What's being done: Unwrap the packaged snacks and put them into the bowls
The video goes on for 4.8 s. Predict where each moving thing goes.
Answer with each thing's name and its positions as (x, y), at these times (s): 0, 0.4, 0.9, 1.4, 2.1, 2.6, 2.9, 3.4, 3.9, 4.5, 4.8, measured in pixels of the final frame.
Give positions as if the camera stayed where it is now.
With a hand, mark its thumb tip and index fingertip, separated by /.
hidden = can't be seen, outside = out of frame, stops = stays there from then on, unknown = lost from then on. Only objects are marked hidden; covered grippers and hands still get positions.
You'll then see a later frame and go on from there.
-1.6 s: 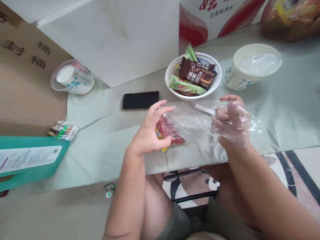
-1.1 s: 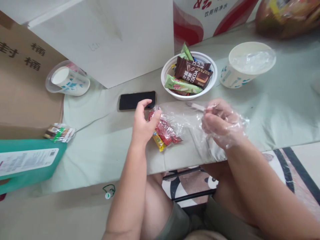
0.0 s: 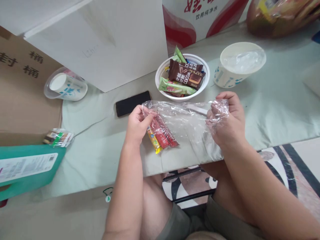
clear plastic wrap: (184, 119) (177, 119) (168, 130) (177, 146) (183, 140) (183, 135) (182, 134) (181, 130) (176, 129) (180, 132) (179, 128)
left hand: (155, 113)/(146, 113) (142, 112)/(132, 115) (141, 118)/(133, 116) (168, 132)/(160, 125) (169, 123)/(161, 110) (164, 117)/(165, 110) (168, 121)/(170, 116) (163, 114)/(166, 110) (168, 119)/(166, 114) (160, 115)/(159, 119) (157, 111)/(158, 116)
right hand: (207, 100)/(219, 100) (205, 108)/(217, 109) (215, 108)/(224, 102) (175, 142)/(173, 126) (179, 128)/(185, 125) (184, 122)/(188, 124) (183, 119)/(190, 120) (183, 120)/(179, 122) (186, 114)/(181, 113) (195, 114)/(195, 117) (196, 111)/(191, 111)

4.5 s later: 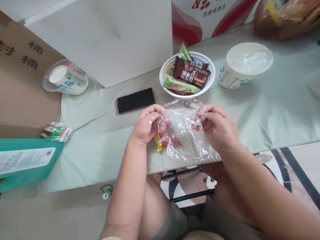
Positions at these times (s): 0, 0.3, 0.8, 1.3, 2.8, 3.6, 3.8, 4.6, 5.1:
clear plastic wrap: (184, 130) (184, 126) (181, 123) (177, 128) (181, 123) (186, 121) (187, 119) (189, 116) (188, 116)
left hand: (165, 112)/(163, 116) (162, 107)/(162, 113) (164, 111)/(160, 110) (162, 107)/(157, 110) (168, 116)/(168, 109) (171, 132)/(174, 114) (175, 136)/(176, 114) (175, 125)/(174, 116) (172, 117)/(172, 115)
right hand: (200, 112)/(200, 115) (202, 109)/(196, 109) (185, 123)/(191, 97) (184, 129)/(180, 109) (187, 125)/(186, 124) (191, 119)/(190, 123) stops

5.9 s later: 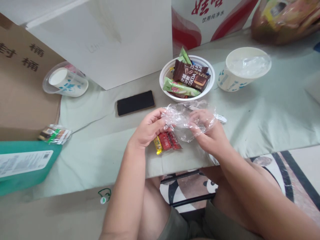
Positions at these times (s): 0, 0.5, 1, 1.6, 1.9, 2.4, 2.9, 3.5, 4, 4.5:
clear plastic wrap: (187, 120) (186, 118) (183, 125) (184, 123) (187, 124) (179, 126) (187, 121) (210, 109) (202, 95) (264, 45)
left hand: (171, 119)/(170, 116) (172, 123)/(168, 111) (176, 133)/(170, 113) (175, 122)/(169, 116) (175, 117)/(169, 112) (178, 120)/(174, 115) (190, 124)/(181, 108) (200, 111)/(195, 106) (202, 100)/(180, 95) (235, 62)/(246, 53)
right hand: (189, 124)/(189, 124) (188, 124)/(195, 108) (185, 128)/(187, 124) (197, 118)/(201, 109) (208, 131)/(209, 133) (180, 133)/(179, 117) (184, 132)/(190, 128) (200, 113)/(202, 114) (213, 96)/(212, 106) (220, 87)/(218, 99)

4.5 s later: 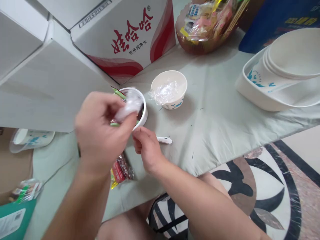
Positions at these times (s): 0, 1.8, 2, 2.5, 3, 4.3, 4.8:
clear plastic wrap: (130, 107) hidden (179, 94) hidden hidden hidden hidden
plastic-wrapped biscuit pack with green trim: (25, 191) (25, 191) (25, 191) (25, 191) (25, 191) (37, 196) (8, 212)
left hand: (131, 112)/(127, 111) (173, 92)/(185, 85) (164, 84)/(172, 89) (94, 182)/(87, 198) (48, 192)/(50, 200) (49, 197)/(46, 197) (44, 197)/(40, 208)
right hand: (133, 133)/(139, 141) (144, 127)/(147, 135) (142, 130)/(146, 138) (102, 196)/(125, 197) (16, 213)/(23, 215) (46, 198)/(20, 199) outside

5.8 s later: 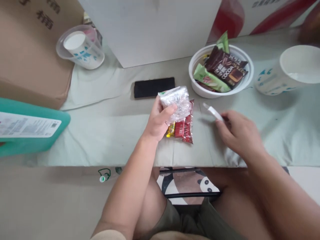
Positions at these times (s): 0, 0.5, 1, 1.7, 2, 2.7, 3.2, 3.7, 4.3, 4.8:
plastic-wrapped biscuit pack with green trim: (175, 104) (182, 110) (159, 107) (191, 125) (191, 126) (188, 124) (189, 124) (191, 123) (188, 122) (189, 121)
white utility knife: (215, 114) (193, 120) (205, 117) (212, 114) stops
left hand: (178, 105)/(174, 96) (175, 107)/(177, 98) (143, 96)/(157, 92) (187, 122)/(189, 114) (192, 122)/(188, 118) (189, 118)/(188, 114) (189, 116)/(188, 115) (190, 117)/(189, 115) (189, 119)/(183, 113) (190, 118)/(183, 112)
right hand: (217, 122)/(217, 122) (194, 128)/(193, 138) (206, 123)/(202, 128) (197, 134)/(199, 129) (211, 122)/(221, 142) (196, 134)/(198, 121) (196, 134)/(201, 124) (203, 131)/(209, 127) (206, 134)/(210, 123) (207, 131)/(207, 130)

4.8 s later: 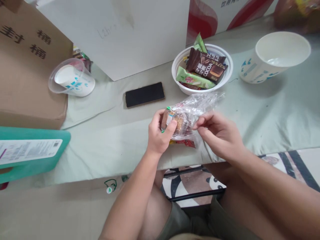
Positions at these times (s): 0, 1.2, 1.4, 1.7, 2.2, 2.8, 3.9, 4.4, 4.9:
plastic-wrapped biscuit pack with green trim: (177, 122) (173, 122) (172, 121) (172, 122) (169, 120) (170, 120) (176, 123) (190, 117) (191, 119)
left hand: (176, 119)/(171, 114) (178, 124)/(174, 115) (173, 119)/(171, 115) (172, 117)/(170, 115) (162, 115)/(163, 112) (168, 116)/(166, 113) (176, 121)/(174, 112) (182, 126)/(177, 114) (202, 136)/(180, 131)
right hand: (196, 129)/(195, 128) (183, 134)/(175, 129) (178, 142)/(173, 136) (172, 151)/(173, 141) (189, 131)/(181, 116) (190, 132)/(183, 121) (181, 134)/(181, 115) (187, 129)/(189, 105) (180, 131)/(186, 109)

